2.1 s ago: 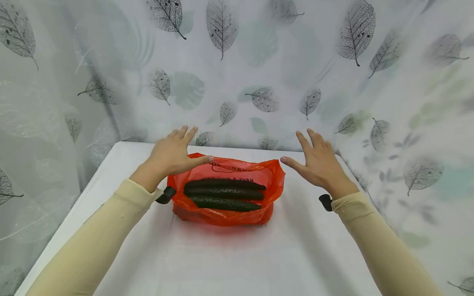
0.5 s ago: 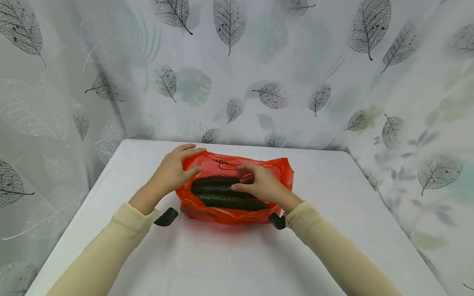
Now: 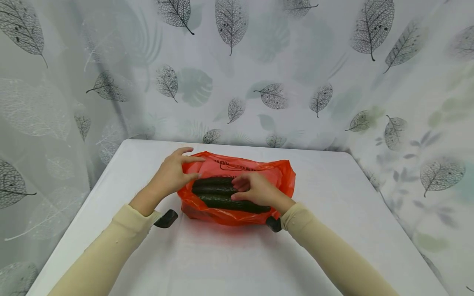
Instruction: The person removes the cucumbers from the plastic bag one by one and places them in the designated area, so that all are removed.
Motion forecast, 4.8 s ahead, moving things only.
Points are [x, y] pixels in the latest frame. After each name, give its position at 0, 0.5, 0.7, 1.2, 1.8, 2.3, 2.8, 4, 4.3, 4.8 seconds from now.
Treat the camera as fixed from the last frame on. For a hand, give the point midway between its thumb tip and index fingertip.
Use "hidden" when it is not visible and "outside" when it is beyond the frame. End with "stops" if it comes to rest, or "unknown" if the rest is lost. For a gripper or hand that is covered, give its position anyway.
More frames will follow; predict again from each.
green cucumber: [233, 205] [233, 205] [233, 205] [233, 206] [230, 204] [230, 206] [231, 205] [235, 191] [238, 186] [238, 172]
right hand: [234, 191] [234, 196] [232, 196] [230, 197] [228, 203] [227, 206] [227, 206] [237, 191] [240, 186] [243, 174]

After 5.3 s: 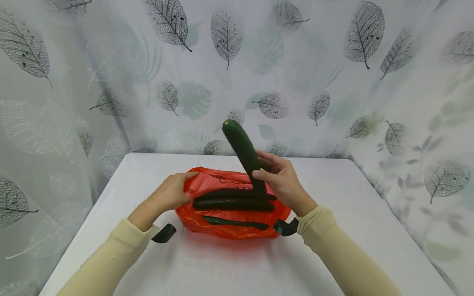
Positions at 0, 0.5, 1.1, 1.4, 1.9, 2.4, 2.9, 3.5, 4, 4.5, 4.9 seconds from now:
green cucumber: [248, 158] [265, 138] [276, 143] [289, 154] [308, 168] [319, 179] [324, 188] [331, 194] [330, 195] stops
right hand: [255, 161] [272, 141] [285, 147] [296, 157] [313, 170] [323, 180] [324, 189] [328, 195] stops

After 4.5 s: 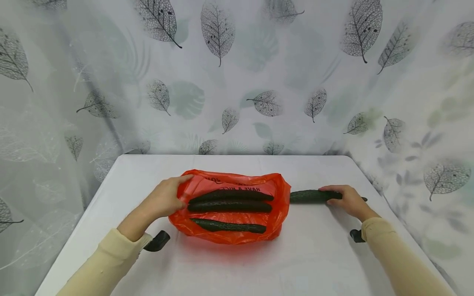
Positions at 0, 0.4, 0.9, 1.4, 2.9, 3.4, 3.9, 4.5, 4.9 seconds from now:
right hand: [325, 196] [323, 196] [314, 185] [291, 167] [223, 185] [218, 202] [218, 217] [221, 226] [222, 227]

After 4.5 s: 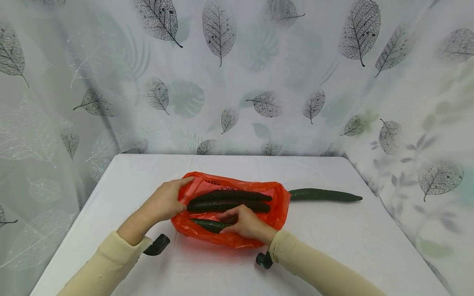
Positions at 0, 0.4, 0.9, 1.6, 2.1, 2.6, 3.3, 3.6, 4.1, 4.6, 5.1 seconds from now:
green cucumber: [227, 228] [228, 227] [228, 228] [228, 227] [227, 225] [225, 218] [228, 212] [230, 207] [235, 188] [241, 165] [252, 155]
right hand: [221, 226] [222, 227] [221, 227] [222, 228] [225, 225] [228, 219] [233, 214] [235, 208] [238, 193] [246, 175] [260, 164]

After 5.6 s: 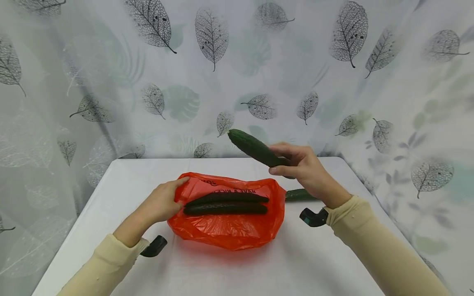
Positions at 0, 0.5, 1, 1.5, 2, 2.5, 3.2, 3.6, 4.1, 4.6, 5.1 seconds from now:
green cucumber: [263, 153] [278, 166] [293, 177] [309, 188] [318, 200] [323, 204] stops
right hand: [269, 161] [282, 170] [294, 180] [311, 190] [318, 202] [323, 206] [322, 206] [323, 206] [320, 203] [301, 192] [271, 186]

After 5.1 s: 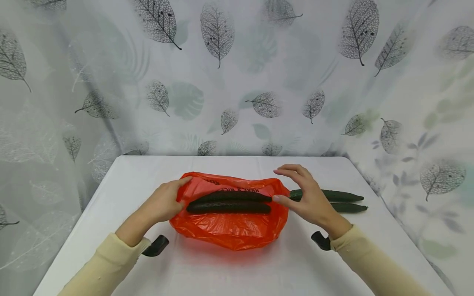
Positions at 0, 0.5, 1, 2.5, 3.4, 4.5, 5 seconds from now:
right hand: [276, 186] [244, 189] [229, 190] [226, 203] [227, 208] [227, 220] [228, 218]

